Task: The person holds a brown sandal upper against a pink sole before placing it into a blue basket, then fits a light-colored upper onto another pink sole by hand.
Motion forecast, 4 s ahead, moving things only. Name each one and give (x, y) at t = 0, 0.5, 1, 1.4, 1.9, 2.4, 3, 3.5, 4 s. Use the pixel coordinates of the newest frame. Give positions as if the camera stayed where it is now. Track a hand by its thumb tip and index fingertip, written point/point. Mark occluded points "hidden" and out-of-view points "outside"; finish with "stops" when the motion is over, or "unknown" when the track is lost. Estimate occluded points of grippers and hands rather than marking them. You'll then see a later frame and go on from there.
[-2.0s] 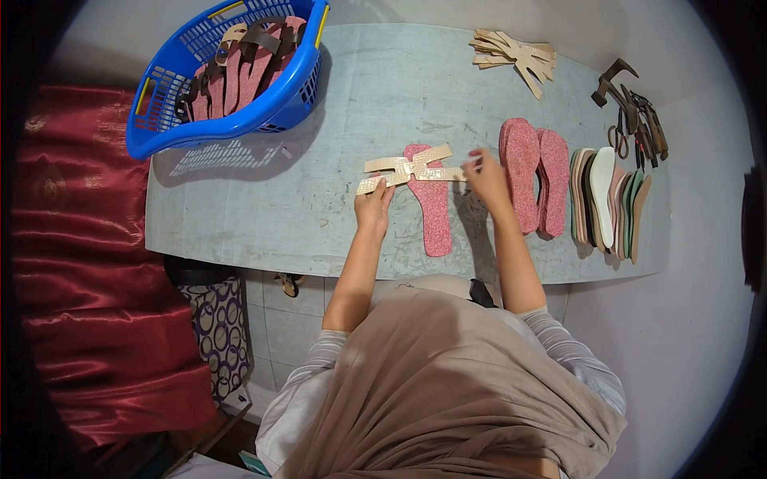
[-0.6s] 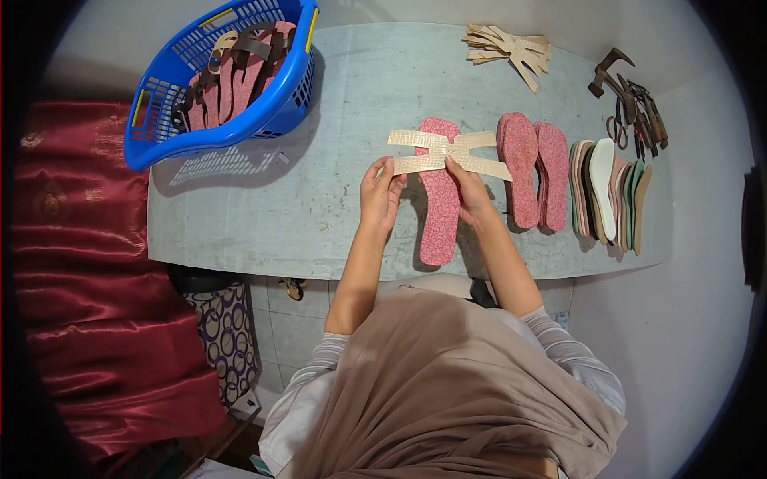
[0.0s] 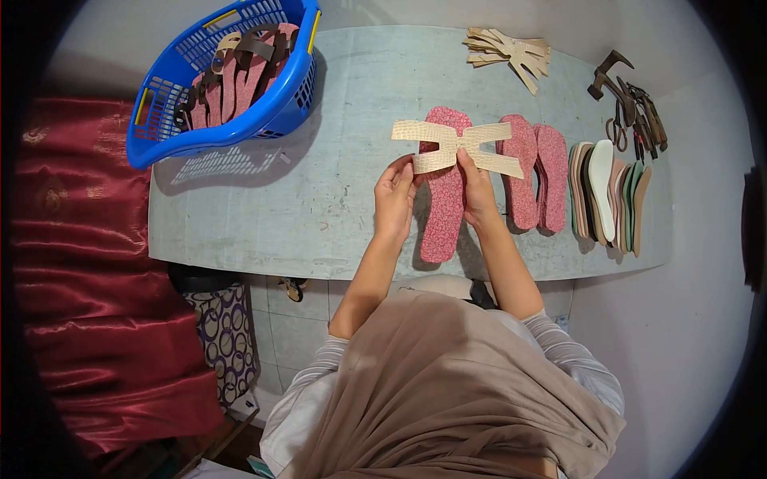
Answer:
cream H-shaped sandal upper: (459, 141) (453, 143) (446, 145) (430, 146) (418, 144) (398, 154) (403, 146) (433, 163) (453, 159)
pink patterned sole: (446, 186) (442, 189) (437, 188) (427, 189) (416, 187) (418, 189) (418, 187) (430, 190) (442, 180)
left hand: (411, 165)/(412, 155) (421, 170)/(430, 155) (425, 171)/(427, 165) (410, 165)/(413, 159) (396, 164)/(400, 158) (397, 166)/(399, 157) (395, 164)/(397, 160) (413, 172)/(415, 166) (423, 182)/(418, 163)
right hand: (463, 150)/(450, 143) (461, 152)/(448, 146) (449, 158)/(444, 150) (446, 160)/(444, 151) (475, 148)/(469, 153) (451, 159)/(444, 157) (432, 177)/(424, 166) (435, 176)/(434, 165) (453, 166)/(452, 157)

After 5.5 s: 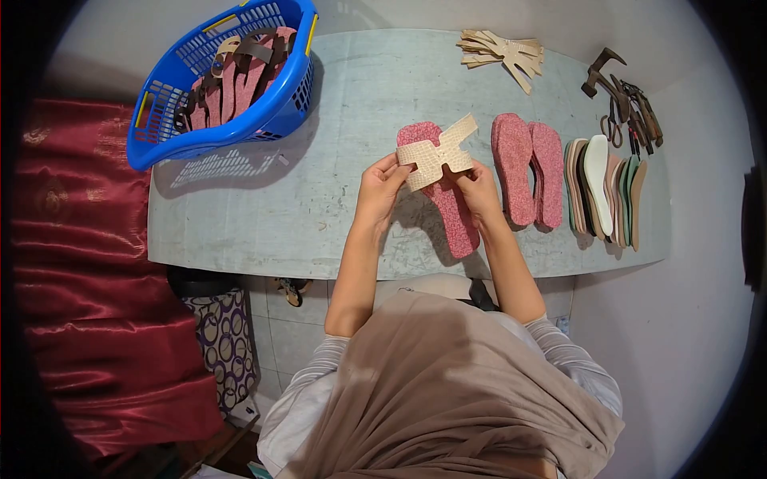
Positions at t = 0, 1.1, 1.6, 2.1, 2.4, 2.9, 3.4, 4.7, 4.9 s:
cream H-shaped sandal upper: (440, 156) (419, 157) (425, 158) (428, 159) (436, 167) (438, 171) (421, 159) (423, 151) (423, 145)
pink patterned sole: (442, 190) (426, 186) (433, 194) (430, 194) (434, 198) (436, 200) (424, 188) stops
left hand: (411, 166)/(414, 151) (413, 172)/(414, 161) (420, 173)/(425, 166) (417, 173)/(422, 168) (425, 181)/(429, 174) (427, 185)/(428, 178) (410, 175)/(413, 167) (411, 172)/(410, 164) (411, 168)/(411, 160)
right hand: (448, 174)/(444, 162) (440, 173)/(442, 149) (463, 138)/(455, 131) (453, 155)/(438, 145) (450, 161)/(442, 153) (450, 163)/(440, 151) (436, 180)/(432, 163) (435, 177)/(432, 163) (437, 170)/(435, 161)

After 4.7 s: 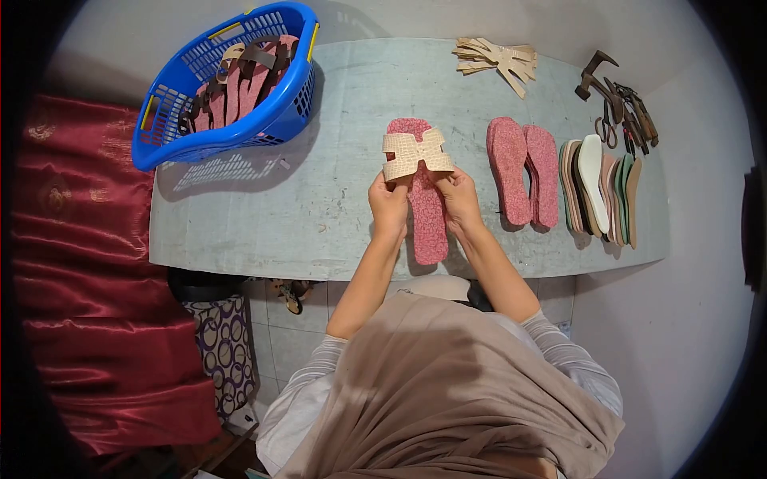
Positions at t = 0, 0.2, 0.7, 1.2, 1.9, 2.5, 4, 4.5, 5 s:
cream H-shaped sandal upper: (419, 151) (419, 145) (413, 147) (424, 144) (440, 135) (424, 154) (420, 156) (437, 147) (427, 153)
pink patterned sole: (423, 192) (424, 190) (424, 190) (426, 187) (435, 182) (429, 182) (431, 186) (434, 181) (425, 188)
left hand: (408, 171)/(407, 163) (407, 168)/(408, 160) (406, 171)/(407, 166) (409, 169)/(407, 160) (425, 169)/(413, 145) (413, 177)/(411, 157) (392, 149)/(400, 147) (418, 167)/(419, 159) (417, 171)/(418, 167)
right hand: (431, 175)/(428, 163) (432, 169)/(430, 161) (433, 171)/(429, 160) (439, 169)/(433, 162) (449, 160)/(443, 154) (439, 169)/(436, 158) (443, 170)/(438, 160) (446, 172)/(442, 161) (438, 184)/(433, 175)

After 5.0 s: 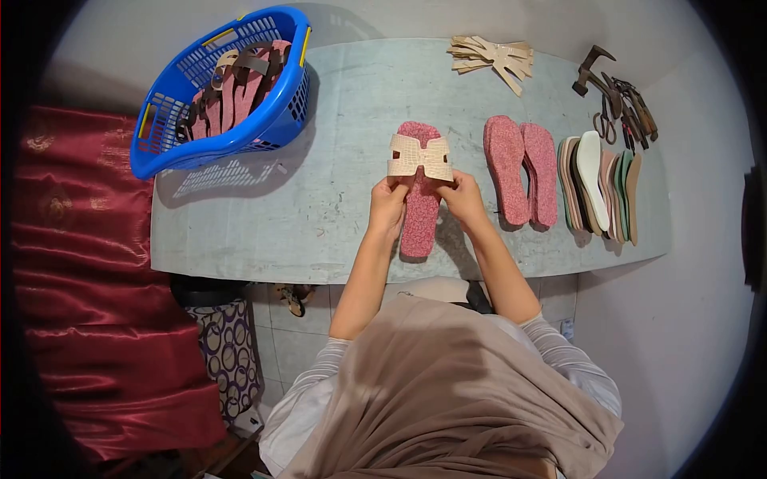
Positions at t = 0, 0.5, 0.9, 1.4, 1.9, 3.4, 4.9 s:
cream H-shaped sandal upper: (422, 156) (425, 158) (436, 158) (434, 157) (411, 150) (401, 160) (406, 120)
pink patterned sole: (421, 190) (420, 195) (431, 204) (427, 201) (418, 191) (417, 195) (413, 165)
left hand: (412, 174)/(413, 169) (409, 180)/(413, 174) (423, 184)/(424, 179) (416, 181)/(418, 175) (404, 176)/(405, 169) (403, 183)/(399, 177) (408, 180)/(402, 171)
right hand: (434, 186)/(429, 177) (454, 163)/(437, 160) (453, 156)/(443, 157) (455, 152)/(441, 156) (429, 181)/(424, 173) (426, 183)/(419, 176) (425, 151)/(423, 140)

